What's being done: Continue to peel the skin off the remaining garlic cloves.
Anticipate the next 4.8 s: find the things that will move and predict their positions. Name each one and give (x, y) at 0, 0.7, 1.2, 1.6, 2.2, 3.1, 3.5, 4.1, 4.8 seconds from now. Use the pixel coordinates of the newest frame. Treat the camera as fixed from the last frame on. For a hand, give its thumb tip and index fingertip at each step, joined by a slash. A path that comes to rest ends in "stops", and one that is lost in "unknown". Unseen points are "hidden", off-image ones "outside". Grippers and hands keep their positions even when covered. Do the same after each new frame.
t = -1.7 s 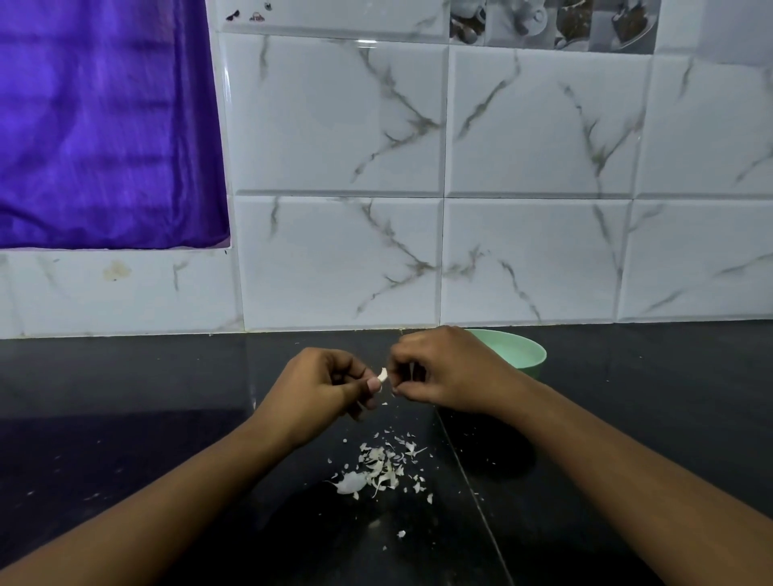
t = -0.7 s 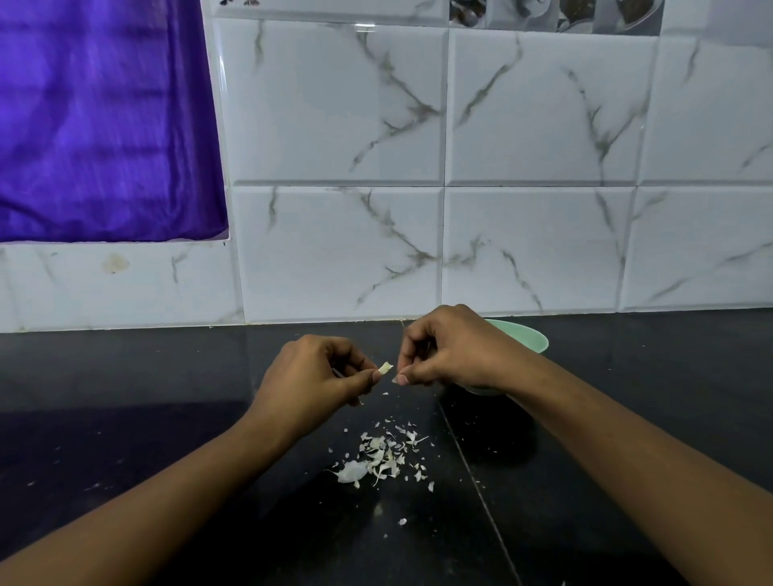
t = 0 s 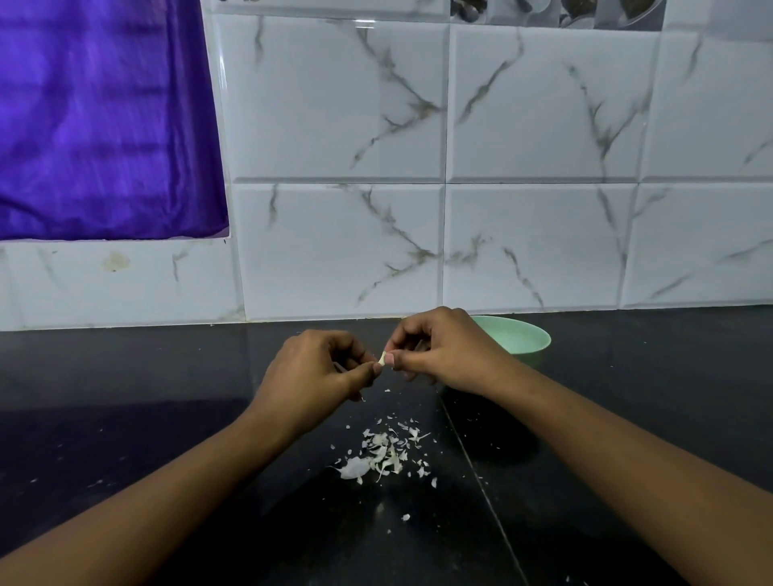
small garlic clove: (382, 360) (385, 362) (385, 369) (383, 365) (378, 345) (380, 344) (383, 341) (384, 340) (385, 351)
left hand: (384, 366)/(375, 372) (385, 368)/(376, 370) (384, 369)/(378, 368) (379, 367)/(374, 369) (371, 350)/(370, 356) (375, 349)/(370, 352) (380, 348)/(377, 352) (380, 348)/(380, 353) (379, 353)/(377, 359)
right hand: (382, 358)/(384, 359) (396, 373)/(411, 359) (391, 359)/(389, 364) (381, 355)/(384, 364) (377, 352)/(378, 337) (384, 342)/(393, 312) (383, 336)/(399, 307) (382, 334)/(394, 312) (378, 357)/(379, 348)

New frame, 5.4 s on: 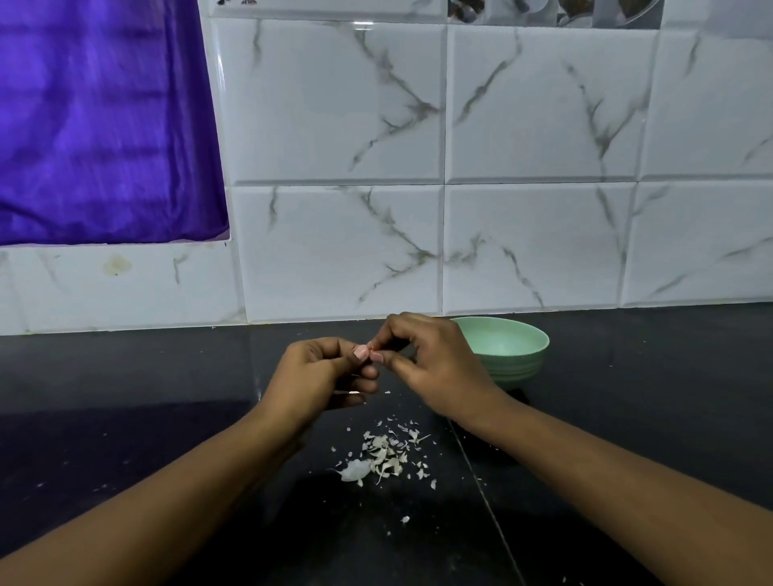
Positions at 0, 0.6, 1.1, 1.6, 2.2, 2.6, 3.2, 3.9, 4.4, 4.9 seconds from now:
small garlic clove: (370, 354) (369, 352) (391, 348) hidden hidden hidden hidden hidden (372, 362) (406, 360)
left hand: (367, 348)/(374, 362) (365, 346)/(372, 363) (389, 406)/(388, 374) (382, 373)/(377, 376) (380, 367)/(370, 389) (391, 358)/(358, 408) (365, 323)/(354, 407) (390, 349)/(385, 369) (369, 336)/(359, 380) (373, 341)/(378, 368)
right hand: (372, 353)/(374, 350) (371, 357)/(377, 350) (387, 338)/(389, 353) (378, 340)/(399, 369) (387, 376)/(412, 386) (390, 388)/(402, 385) (360, 365)/(370, 372) (370, 333)/(406, 365) (375, 370)/(365, 352) (386, 343)/(391, 358)

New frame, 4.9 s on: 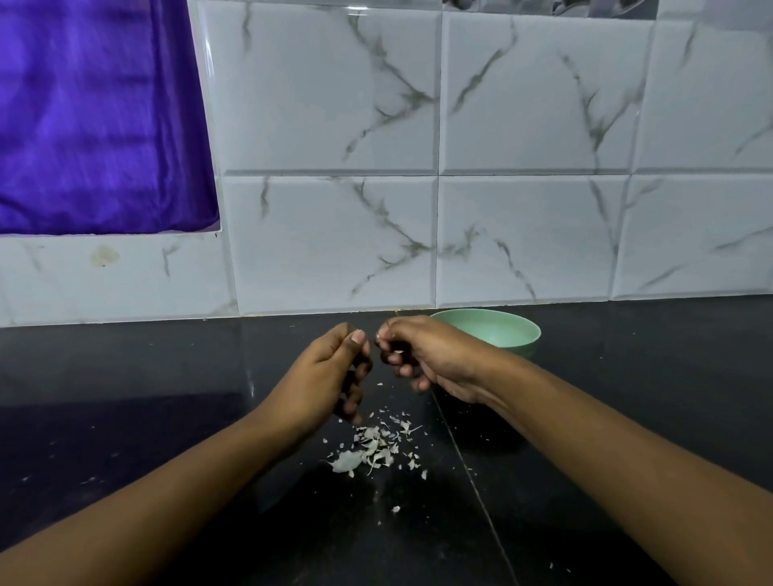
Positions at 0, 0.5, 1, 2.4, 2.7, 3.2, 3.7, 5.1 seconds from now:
small garlic clove: (397, 352) (408, 353) (387, 366) (370, 349) (372, 346) (361, 339) (368, 337) (361, 343)
left hand: (365, 333)/(370, 360) (387, 369)/(383, 372) (381, 364)/(386, 353) (368, 350)/(370, 359) (367, 349)/(373, 356) (365, 340)/(364, 346) (369, 343)/(368, 341) (359, 345)/(357, 355)
right hand: (378, 334)/(382, 350) (382, 314)/(403, 364) (387, 337)/(372, 375) (375, 361)/(375, 345) (368, 354)/(366, 343) (360, 343)/(361, 342) (368, 339)/(370, 343) (358, 344)/(359, 342)

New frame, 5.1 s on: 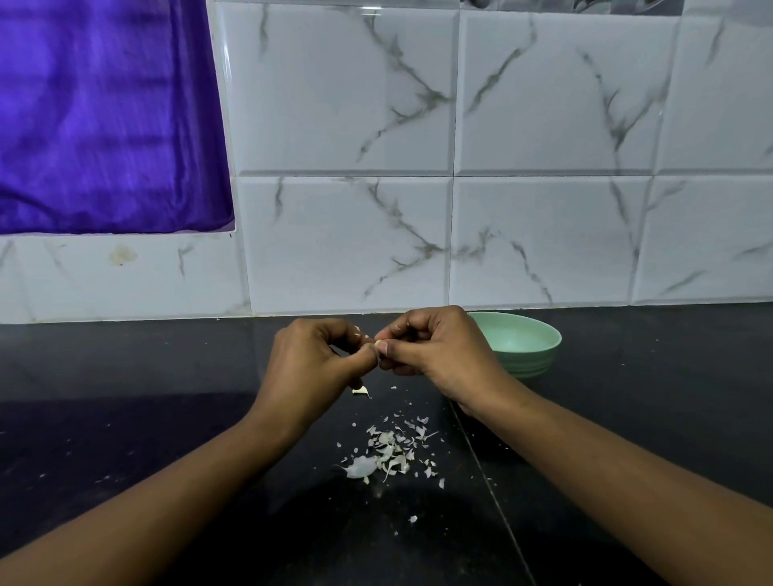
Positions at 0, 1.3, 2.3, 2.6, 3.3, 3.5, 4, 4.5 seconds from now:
small garlic clove: (377, 346) (379, 350) (384, 351) (380, 348) (404, 348) stops
left hand: (375, 347)/(373, 359) (370, 345)/(372, 360) (379, 352)/(371, 359) (380, 348)/(374, 359) (391, 382)/(358, 407) (370, 371)/(337, 380) (391, 360)/(355, 394) (395, 406)/(382, 396)
right hand: (374, 346)/(375, 344) (376, 351)/(374, 346) (380, 353)/(376, 343) (379, 348)/(375, 345) (400, 345)/(395, 340) (399, 346)/(394, 342) (400, 347)/(397, 340) (402, 345)/(402, 339)

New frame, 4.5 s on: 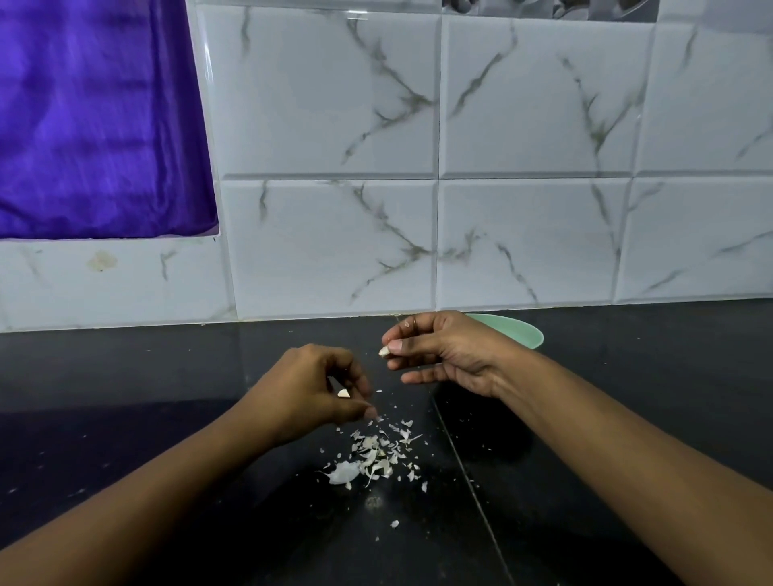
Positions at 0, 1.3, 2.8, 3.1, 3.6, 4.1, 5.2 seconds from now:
small garlic clove: (384, 352) (366, 359) (374, 359) (371, 362) (366, 354) (370, 352) (366, 346)
left hand: (378, 410)/(365, 400) (352, 355)/(366, 365) (377, 364)/(366, 379) (378, 370)/(365, 381) (362, 355)/(362, 384) (364, 362)/(356, 386) (354, 350)/(357, 357)
right hand: (384, 349)/(384, 342) (367, 361)/(369, 351) (371, 359)/(379, 347) (372, 359)/(377, 347) (363, 357)/(364, 352) (368, 347)/(370, 355) (367, 346)/(368, 344)

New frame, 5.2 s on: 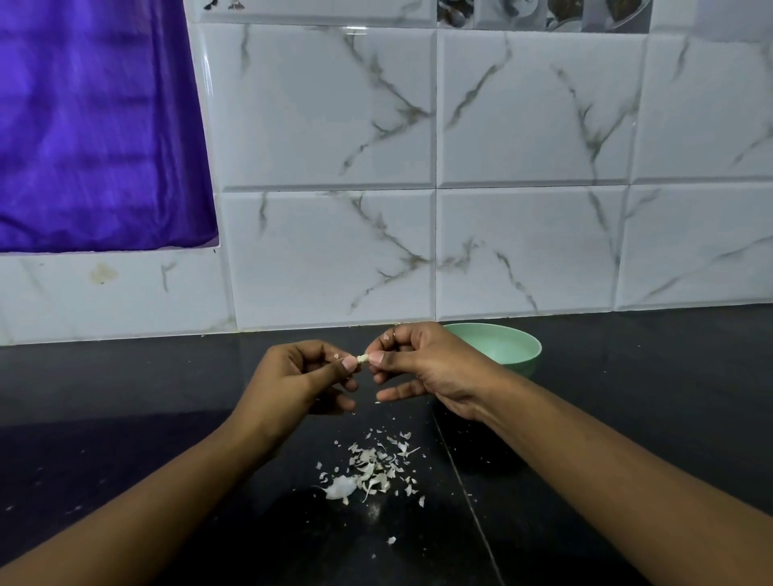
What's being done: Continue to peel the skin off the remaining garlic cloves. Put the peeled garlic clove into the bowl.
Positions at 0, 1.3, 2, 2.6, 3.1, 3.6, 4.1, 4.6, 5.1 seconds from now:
left hand: (351, 363)/(354, 370) (364, 370)/(366, 380) (343, 363)/(354, 371) (351, 365)/(361, 372) (346, 364)/(355, 373) (356, 363)/(357, 373) (352, 369)/(353, 391) (345, 364)/(357, 374) (352, 369)/(359, 380)
right hand: (363, 358)/(365, 357) (358, 363)/(362, 365) (359, 370)/(366, 358) (364, 369)/(366, 356) (360, 364)/(357, 356) (360, 358)/(359, 358) (358, 367)/(361, 362) (363, 367)/(361, 358) (357, 374)/(360, 366)

